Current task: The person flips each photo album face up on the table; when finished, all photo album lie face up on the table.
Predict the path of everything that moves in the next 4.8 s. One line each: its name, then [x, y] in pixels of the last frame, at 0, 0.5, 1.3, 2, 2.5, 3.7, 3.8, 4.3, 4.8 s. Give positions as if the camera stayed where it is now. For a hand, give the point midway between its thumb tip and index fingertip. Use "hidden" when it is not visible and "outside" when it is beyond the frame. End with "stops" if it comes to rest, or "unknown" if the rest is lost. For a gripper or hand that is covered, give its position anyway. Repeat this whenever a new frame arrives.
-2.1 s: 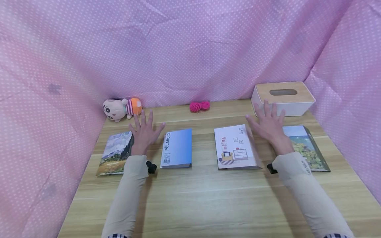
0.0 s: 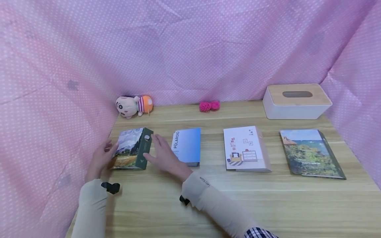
wheat field painting photo album: [132, 149] [132, 149] [134, 148] [134, 147] [135, 144] [132, 140] [131, 140] [129, 140] [125, 141]
left hand: [110, 142] [115, 145] [120, 145] [121, 147] [124, 146] [121, 133] [120, 133] [116, 133] [114, 134]
right hand: [145, 144] [141, 156] [138, 157] [138, 155] [137, 148] [130, 140] [129, 140] [128, 146] [125, 152]

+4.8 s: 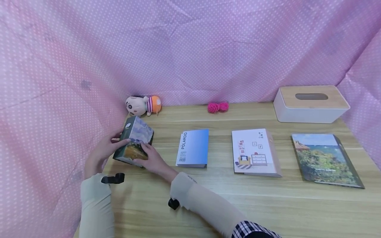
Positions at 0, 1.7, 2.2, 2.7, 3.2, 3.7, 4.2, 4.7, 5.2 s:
wheat field painting photo album: [134, 141] [134, 148] stops
left hand: [123, 134] [117, 147] [115, 146] unknown
right hand: [133, 151] [143, 156] [142, 157] [144, 151] [157, 140] [175, 133] [201, 130] [204, 138] [205, 139]

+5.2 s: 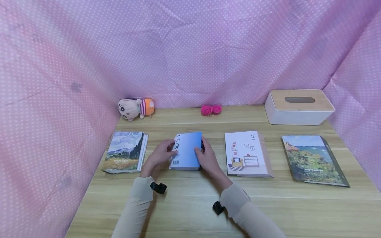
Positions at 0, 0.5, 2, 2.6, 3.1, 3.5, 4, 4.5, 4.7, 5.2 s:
blue Polaroid photo album: [186, 151] [185, 149] [191, 145] [187, 144] [181, 144] [177, 144] [173, 146] [170, 148] stops
left hand: [175, 147] [175, 147] [183, 141] [179, 132] [174, 132] [170, 133] [165, 135] [161, 139] [159, 140] [157, 144]
right hand: [198, 141] [196, 138] [194, 134] [188, 134] [183, 135] [181, 136] [176, 143] [177, 147] stops

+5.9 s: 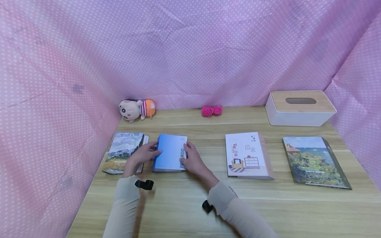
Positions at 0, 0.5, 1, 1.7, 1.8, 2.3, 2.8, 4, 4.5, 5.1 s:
left hand: [157, 146] [157, 147] [156, 148] [169, 137] [173, 136] [198, 141] [219, 152] [231, 154] [235, 158] [239, 154]
right hand: [179, 151] [178, 152] [178, 152] [196, 145] [200, 145] [225, 147] [256, 150] [262, 150] [260, 147] [262, 144]

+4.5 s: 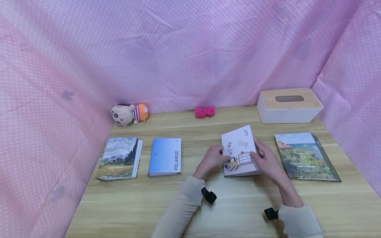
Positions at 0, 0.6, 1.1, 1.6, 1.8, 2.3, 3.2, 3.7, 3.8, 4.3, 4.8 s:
white cartoon photo album: [241, 151] [242, 149] [240, 148] [236, 147] [234, 146] [223, 146] [214, 148] [214, 152] [214, 152] [216, 153] [216, 154]
left hand: [229, 157] [233, 153] [233, 144] [230, 136] [227, 136] [218, 136] [206, 138] [203, 142] [203, 142] [202, 145] [201, 147]
right hand: [253, 145] [254, 142] [251, 138] [243, 138] [240, 138] [229, 141] [220, 151] [222, 154] stops

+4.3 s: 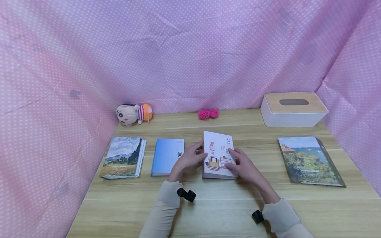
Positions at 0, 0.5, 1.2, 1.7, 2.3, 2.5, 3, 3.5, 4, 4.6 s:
left hand: [205, 147] [205, 149] [204, 149] [206, 141] [246, 148] [260, 154] [278, 163] [287, 171] [293, 178] [296, 176]
right hand: [226, 156] [227, 157] [226, 159] [239, 159] [285, 155] [303, 155] [328, 161] [329, 160] stops

